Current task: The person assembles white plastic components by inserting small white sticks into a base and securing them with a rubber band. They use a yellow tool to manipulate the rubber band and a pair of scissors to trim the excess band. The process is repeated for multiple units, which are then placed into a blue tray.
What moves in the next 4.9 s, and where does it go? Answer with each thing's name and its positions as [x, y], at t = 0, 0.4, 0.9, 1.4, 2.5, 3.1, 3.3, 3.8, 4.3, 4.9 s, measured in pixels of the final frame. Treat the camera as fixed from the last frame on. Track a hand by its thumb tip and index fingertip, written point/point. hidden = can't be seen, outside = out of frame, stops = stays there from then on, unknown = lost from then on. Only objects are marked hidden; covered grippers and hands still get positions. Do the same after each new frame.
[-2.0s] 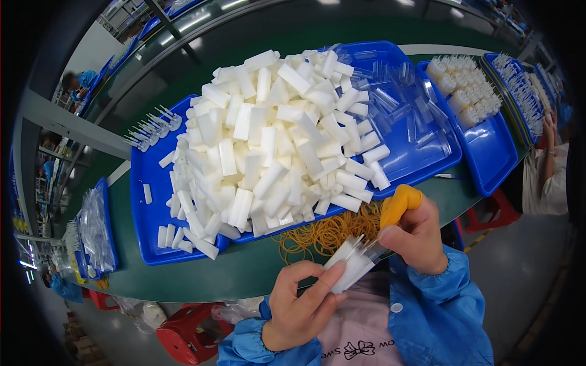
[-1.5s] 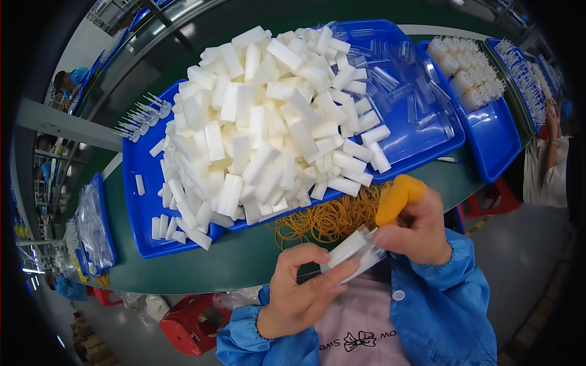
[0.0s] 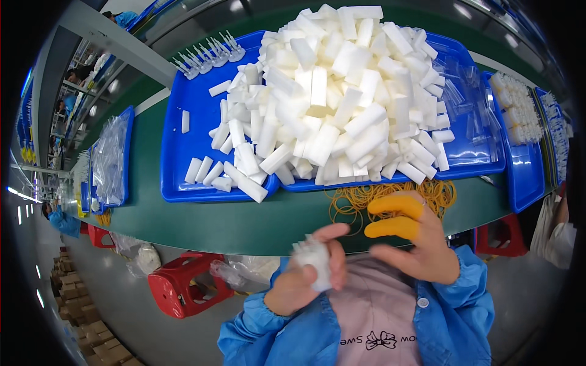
white foam and pin assembly: [312, 263] [316, 270] [361, 265] [332, 271] [358, 254] [370, 248] [373, 249] [373, 255] [373, 251] [370, 251]
yellow rubber band: hidden hidden [368, 298] [364, 270] [362, 261] [369, 256] [366, 256] [367, 261] [367, 255] [362, 252]
metal tweezers: [487, 179] [487, 179] [487, 179] [487, 179] [482, 190] [506, 203] [503, 200] [451, 221] [445, 222] [446, 222]
left hand: [305, 269]/[344, 228] [344, 281]/[330, 234] [371, 285]/[376, 257] [360, 290]/[355, 234] [355, 260]/[376, 230] [376, 259]/[387, 216] [385, 267]/[384, 223] [391, 274]/[387, 226] [389, 271]/[385, 219] [382, 268]/[381, 226]
right hand: [374, 257]/[372, 236] [359, 244]/[361, 238] [362, 310]/[355, 303] [413, 298]/[392, 277] [485, 204]/[492, 190] [509, 203]/[508, 197] [495, 198]/[493, 199] [440, 227]/[422, 225] [428, 231]/[415, 228] [435, 229]/[420, 225]

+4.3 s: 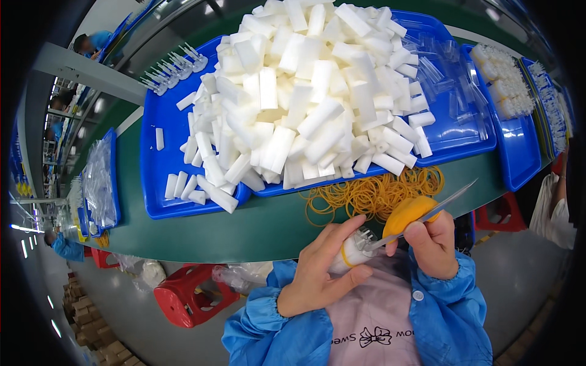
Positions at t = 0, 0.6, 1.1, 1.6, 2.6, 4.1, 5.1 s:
white foam and pin assembly: [352, 252] [350, 251] [353, 252] [350, 258] [349, 261] [354, 245] [368, 247]
yellow rubber band: [345, 256] [342, 252] [342, 255] [349, 268] [346, 267] [353, 248] [368, 248]
metal tweezers: [427, 215] [428, 215] [419, 216] [424, 209] [425, 207] [493, 167] [474, 162]
left hand: [372, 271]/[361, 217] [365, 268]/[359, 223] [357, 266]/[368, 232] [344, 257]/[366, 236] [331, 229]/[372, 247] [333, 233]/[360, 210] [366, 250]/[377, 219]
right hand: [407, 227]/[393, 224] [415, 224]/[400, 221] [401, 230]/[385, 232] [401, 225]/[390, 227] [407, 221]/[391, 223] [493, 170]/[497, 163] [370, 274]/[379, 218]

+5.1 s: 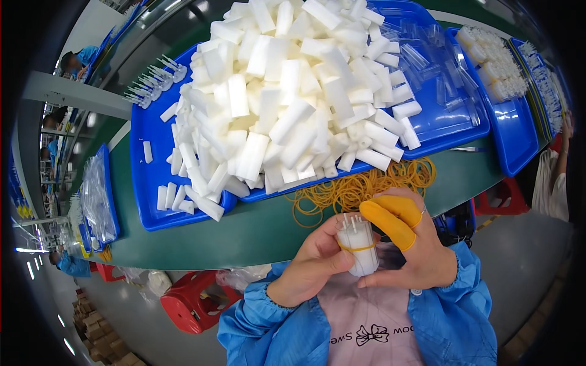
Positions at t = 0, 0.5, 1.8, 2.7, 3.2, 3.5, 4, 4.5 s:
white foam and pin assembly: [357, 246] [362, 245] [376, 254] [366, 234] [357, 230] [358, 239] [445, 239] [493, 227]
yellow rubber band: [357, 248] [361, 243] [376, 252] [359, 236] [356, 237] [394, 239] [459, 238] [493, 226]
white plastic base with pins: hidden hidden hidden hidden hidden hidden [114, 97] [152, 74]
left hand: [353, 251]/[367, 217] [352, 247]/[366, 218] [359, 264]/[384, 230] [354, 263]/[341, 205] [360, 250]/[358, 192] [358, 255]/[364, 193] [326, 277]/[313, 203] [185, 70]/[178, 61]
right hand: [361, 274]/[365, 218] [361, 271]/[362, 219] [391, 278]/[365, 216] [377, 258]/[410, 215] [361, 255]/[365, 214] [380, 291]/[378, 210] [459, 272]/[454, 204] [511, 221]/[504, 182]

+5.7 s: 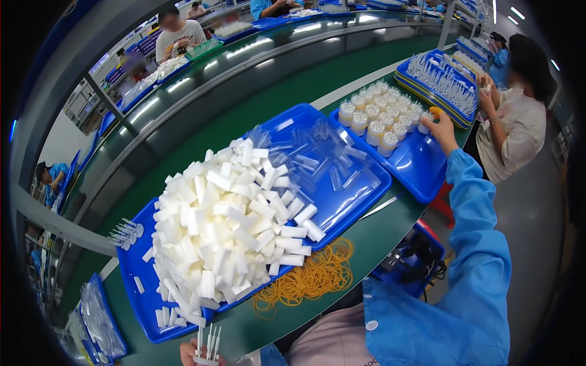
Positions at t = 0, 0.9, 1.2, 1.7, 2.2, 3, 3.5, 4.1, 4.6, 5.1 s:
white plastic base with pins: [207, 350] [243, 339] [249, 337] [255, 344] [247, 348] [291, 338] [316, 314] [307, 308] [313, 309] [298, 305]
white foam stick: [306, 214] [325, 207] [330, 293] hidden hidden hidden [329, 270] [324, 266] [332, 281] [309, 300]
left hand: [208, 359]/[193, 344] [240, 351]/[234, 345] [242, 349]/[241, 341] [245, 360]/[236, 350] [238, 363]/[229, 347] [275, 350]/[267, 342] [311, 330]/[309, 320] [307, 323]/[306, 315] [316, 325]/[306, 314] [305, 320]/[295, 311]
right hand: [423, 118]/[431, 109] [334, 207]/[325, 201] [358, 228]/[343, 220] [320, 288]/[312, 277] [332, 321]/[320, 314] [325, 210]/[322, 200] [335, 256]/[323, 250] [330, 253]/[320, 247] [333, 273]/[326, 268] [312, 240]/[305, 224]

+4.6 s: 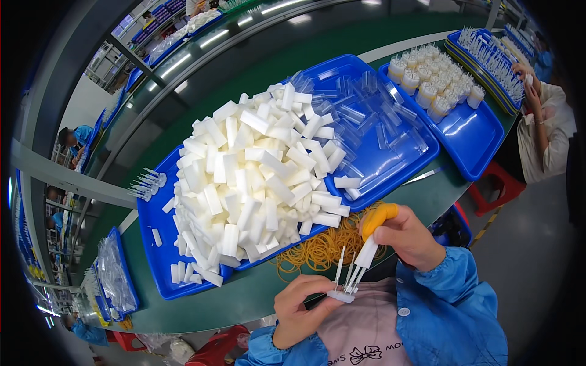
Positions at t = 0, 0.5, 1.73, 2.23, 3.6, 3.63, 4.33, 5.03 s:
white plastic base with pins: [346, 282] [331, 275] [341, 274] [336, 270] [347, 286] [347, 286] [337, 283] [347, 283]
white foam stick: [368, 251] [340, 268] [351, 277] [347, 265] hidden hidden hidden hidden
white foam stick: [347, 183] [346, 182] [357, 252] [339, 263] hidden hidden hidden hidden
white foam stick: [353, 193] [353, 193] [353, 193] [348, 184] [353, 273] [353, 274] [339, 277] hidden
white foam stick: hidden hidden [317, 166] [317, 166] [317, 166] [317, 166] [359, 191] [350, 241]
left hand: [341, 297]/[333, 284] [330, 290]/[322, 279] [336, 293]/[339, 291] [330, 289]/[324, 277] [339, 300]/[337, 285] [339, 300]/[335, 283] [332, 304]/[320, 287] [335, 302]/[334, 295]
right hand: [371, 241]/[364, 235] [352, 200]/[346, 181] [366, 235]/[354, 224] [355, 203]/[356, 190] [357, 260]/[345, 246] [356, 262]/[343, 249] [369, 180]/[365, 170] [366, 230]/[352, 217]

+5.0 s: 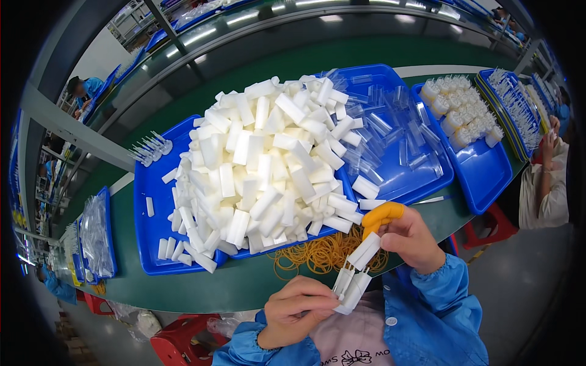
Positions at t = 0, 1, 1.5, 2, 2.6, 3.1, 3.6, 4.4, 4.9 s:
white plastic base with pins: [349, 291] [348, 286] [342, 280] [350, 287] [358, 286] [354, 280] [354, 288] [341, 275] [331, 276]
white foam stick: [364, 251] [356, 277] hidden hidden hidden hidden hidden hidden hidden
white foam stick: [372, 204] [372, 204] [386, 213] [372, 243] [381, 261] [362, 274] [359, 292] [349, 276] [343, 278]
left hand: [333, 308]/[335, 301] [332, 301]/[329, 286] [328, 298]/[327, 288] [330, 307]/[347, 299] [343, 312]/[355, 303] [337, 308]/[355, 299] [344, 314]/[346, 304] [338, 302]/[309, 264] [324, 302]/[303, 266]
right hand: [380, 242]/[368, 226] [372, 269]/[362, 251] [398, 212]/[393, 203] [384, 233]/[375, 228] [384, 249]/[387, 248] [365, 255]/[375, 250] [367, 286]/[366, 273] [398, 237]/[400, 206] [385, 180]/[385, 166]

